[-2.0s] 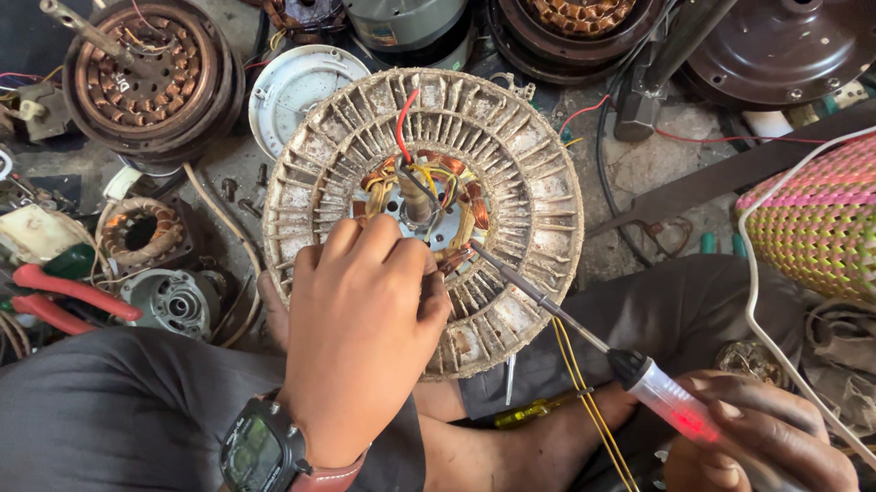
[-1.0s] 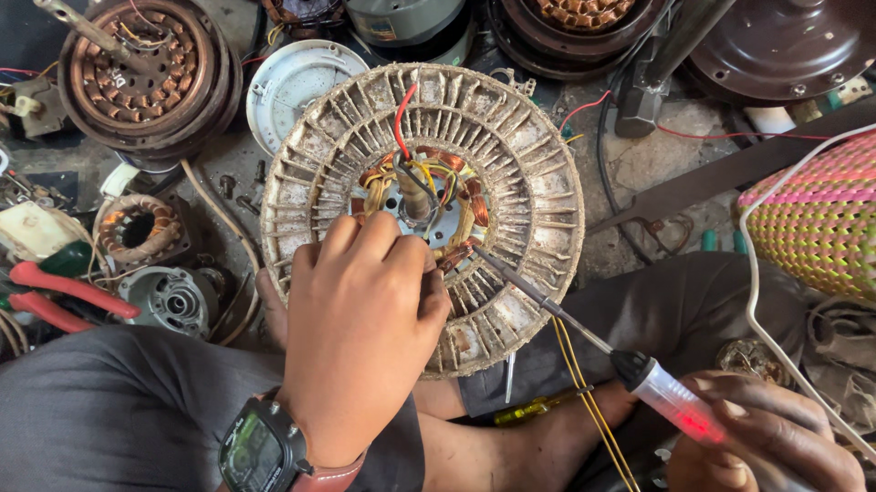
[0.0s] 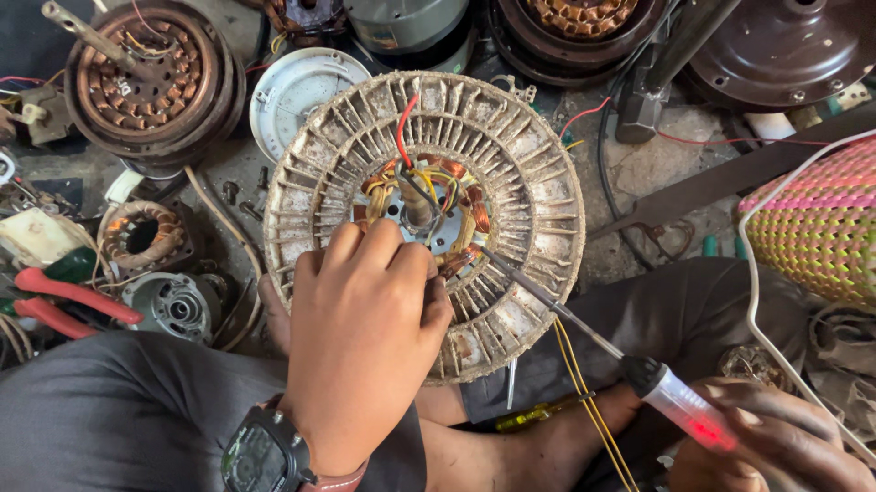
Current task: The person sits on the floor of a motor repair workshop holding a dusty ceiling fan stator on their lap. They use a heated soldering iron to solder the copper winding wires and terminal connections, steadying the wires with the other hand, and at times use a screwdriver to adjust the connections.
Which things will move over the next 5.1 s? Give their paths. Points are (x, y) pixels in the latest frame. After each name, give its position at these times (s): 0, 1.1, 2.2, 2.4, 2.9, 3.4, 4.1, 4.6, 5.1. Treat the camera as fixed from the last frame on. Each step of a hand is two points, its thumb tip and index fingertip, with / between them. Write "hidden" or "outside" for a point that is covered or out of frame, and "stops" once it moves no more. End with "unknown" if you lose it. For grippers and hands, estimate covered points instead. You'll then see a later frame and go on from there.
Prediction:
soldering iron with translucent white handle: (642, 374) (640, 372) (740, 285) (723, 288) (732, 311) (725, 320) (658, 338) (632, 341) (629, 341)
left hand: (440, 292)/(417, 284) (442, 295)/(418, 286) (365, 399)/(367, 395) (401, 375)/(382, 378) (441, 293)/(431, 256) (437, 290)/(427, 276) (421, 298)/(403, 271) (418, 299)/(396, 276) (416, 296)/(393, 273)
right hand: (734, 441)/(716, 406) (722, 456)/(711, 417) (825, 353)/(793, 330) (805, 352)/(772, 329) (813, 382)/(780, 360) (810, 392)/(775, 366) (753, 393)/(737, 376) (717, 398)/(715, 390) (714, 400)/(715, 387)

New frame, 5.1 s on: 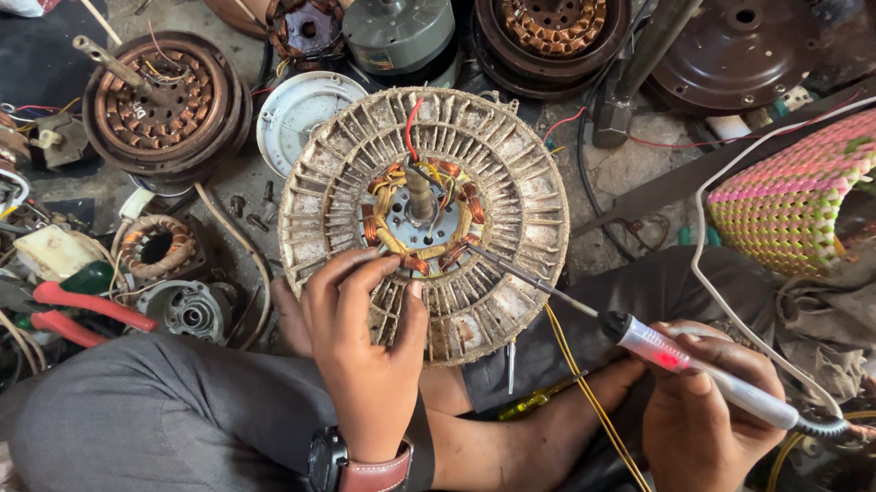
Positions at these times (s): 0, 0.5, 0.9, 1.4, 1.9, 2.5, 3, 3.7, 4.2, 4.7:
soldering iron with translucent white handle: (615, 325) (672, 312) (685, 285) (661, 272) (649, 287) (628, 323) (655, 321) (642, 334) (631, 338) (633, 338)
left hand: (417, 288)/(396, 267) (413, 292)/(391, 273) (408, 313)/(380, 293) (444, 258)/(349, 201) (439, 269)/(354, 210) (442, 266)/(358, 209) (459, 260)/(368, 206) stops
right hand: (694, 373)/(694, 362) (763, 364)/(741, 345) (755, 346)/(738, 323) (718, 331)/(710, 299) (713, 341)/(700, 320) (708, 377)/(705, 361) (727, 376)/(755, 369) (700, 392)/(727, 375) (686, 391)/(715, 373) (693, 397)/(721, 378)

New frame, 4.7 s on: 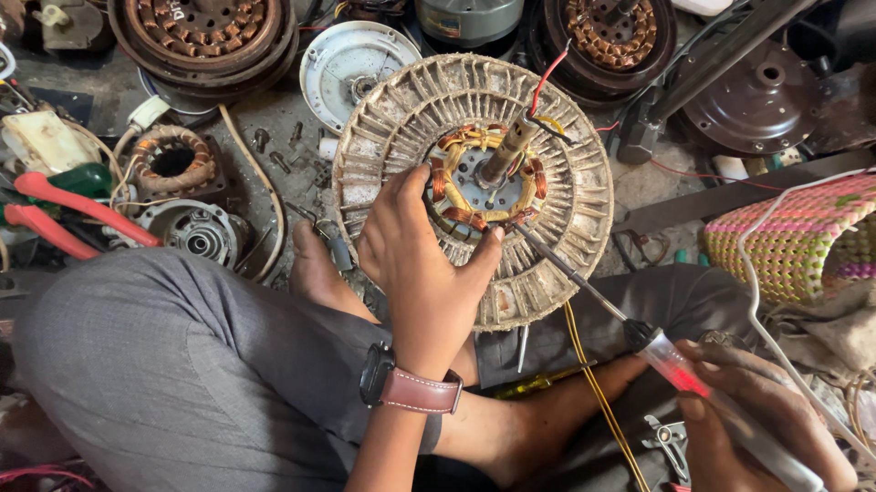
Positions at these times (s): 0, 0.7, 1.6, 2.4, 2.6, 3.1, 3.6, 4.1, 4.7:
soldering iron with translucent white handle: (641, 336) (644, 332) (643, 333) (660, 333) (645, 330) stops
left hand: (498, 236)/(422, 163) (499, 237)/(424, 165) (431, 212)/(385, 174) (376, 226)/(388, 220) (368, 221)/(385, 220) (377, 217)/(384, 213) (402, 219)/(395, 210) (474, 237)/(448, 208) (472, 238)/(436, 199)
right hand: (688, 393)/(717, 379) (694, 383)/(711, 374) (695, 387)/(719, 376) (722, 405)/(722, 372) (708, 389)/(720, 365) (706, 398)/(720, 377) (718, 402)/(723, 376) (707, 398)/(721, 379) (711, 394)/(720, 374)

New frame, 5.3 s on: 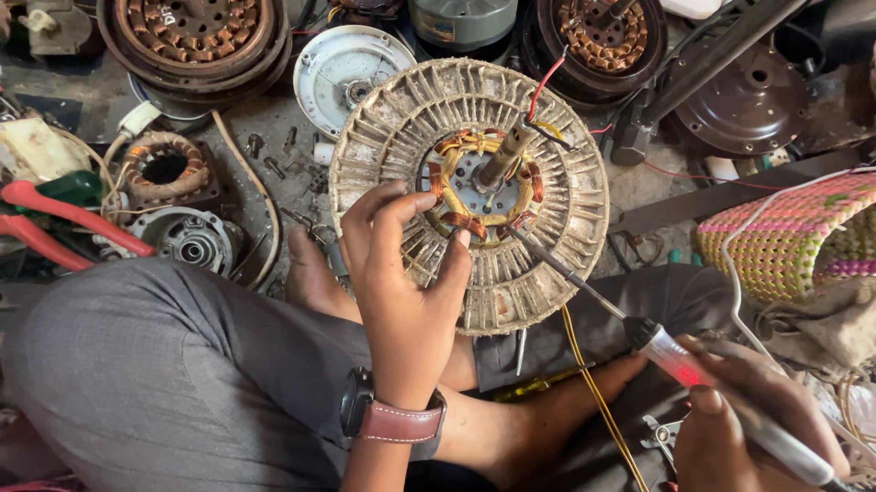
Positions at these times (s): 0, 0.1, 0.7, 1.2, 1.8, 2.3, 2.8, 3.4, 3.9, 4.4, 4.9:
soldering iron with translucent white handle: (641, 333) (639, 334) (650, 344) (632, 340) (636, 340) (668, 341) (700, 348) (598, 353) (421, 287) (417, 250) (401, 280)
yellow-handled screwdriver: (539, 381) (539, 381) (539, 381) (539, 381) (539, 381) (539, 381) (539, 381) (539, 381) (539, 381) (587, 433) (586, 139)
left hand: (463, 239)/(430, 201) (463, 241)/(430, 200) (492, 254)/(443, 181) (494, 248)/(439, 171) (496, 247)/(439, 172) (491, 248)/(438, 175) (503, 254)/(489, 208) (586, 397)/(573, 338) (470, 331)/(480, 286) (445, 293)/(464, 257) (427, 312)/(437, 275)
right hand: (705, 391)/(716, 369) (703, 392)/(714, 368) (715, 399)/(737, 385) (696, 401)/(714, 387) (702, 393)/(715, 375) (741, 410)/(721, 377) (766, 424)/(755, 408) (668, 411)/(666, 405) (534, 422)/(523, 391) (597, 463)/(592, 447) (585, 163)/(613, 86)

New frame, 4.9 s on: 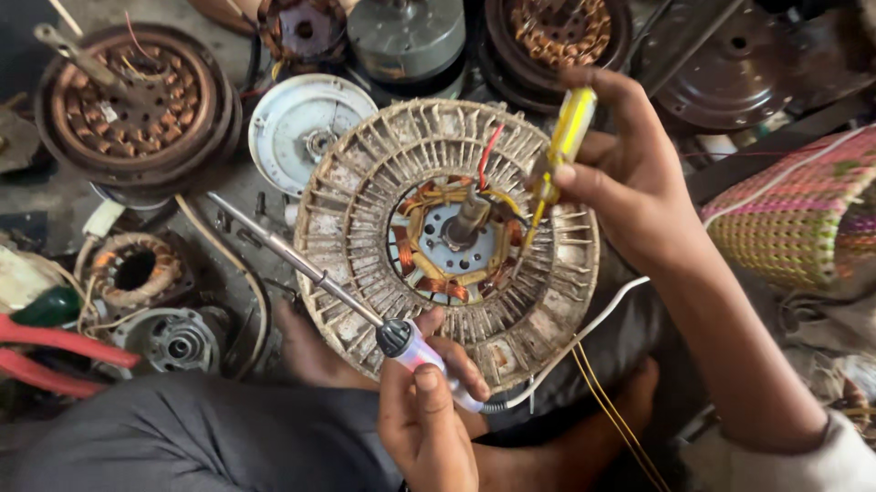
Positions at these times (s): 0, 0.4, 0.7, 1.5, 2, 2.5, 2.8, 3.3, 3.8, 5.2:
soldering iron with translucent white handle: (394, 338) (388, 358) (383, 363) (381, 366) stops
yellow-handled screwdriver: (557, 167) (522, 174) (520, 176) (522, 183) (535, 185) (534, 185) (531, 185) (535, 188) (548, 186) (546, 192)
left hand: (424, 372)/(432, 321) (423, 393)/(428, 336) (421, 401)/(422, 343) stops
right hand: (564, 182)/(580, 92) (530, 165)/(545, 89) (524, 161)/(542, 72) (528, 166)/(543, 73) (541, 172)/(555, 91) (542, 162)/(557, 93) (528, 165)/(546, 99) (531, 170)/(548, 101) (556, 160)/(585, 109) (540, 164)/(579, 116)

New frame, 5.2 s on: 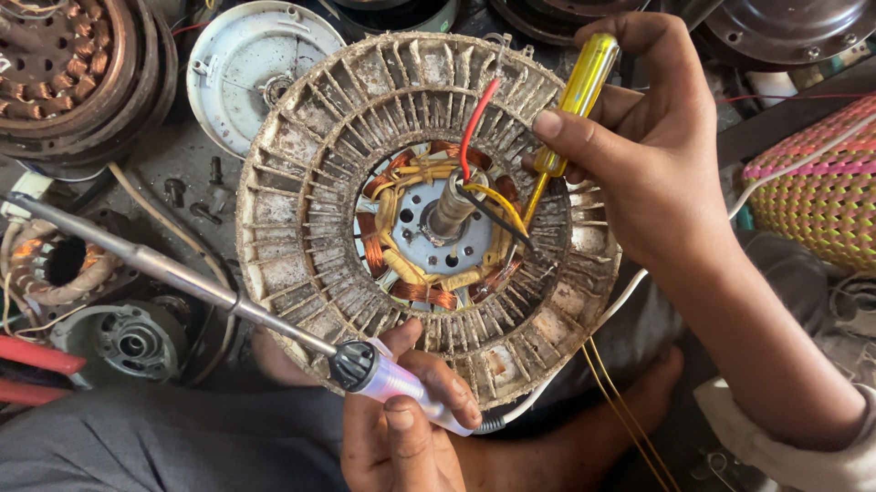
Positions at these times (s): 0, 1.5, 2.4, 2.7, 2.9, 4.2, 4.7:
soldering iron with translucent white handle: (353, 366) (348, 356) (351, 360) (369, 347) (416, 353) (634, 297) (720, 250)
yellow-handled screwdriver: (552, 159) (559, 180) (562, 185) (629, 162) (650, 164) hidden hidden
left hand: (393, 410)/(404, 336) (386, 401)/(397, 329) (388, 402)/(399, 333) (412, 392)/(419, 335) (458, 394)/(465, 343) (686, 345)/(666, 329) (671, 352)/(631, 312)
right hand: (546, 115)/(600, 48) (569, 146)/(610, 95) (579, 159)/(618, 110) (650, 133)/(683, 98) (679, 160)/(718, 142) (696, 319)/(647, 312) (817, 257)/(752, 270)

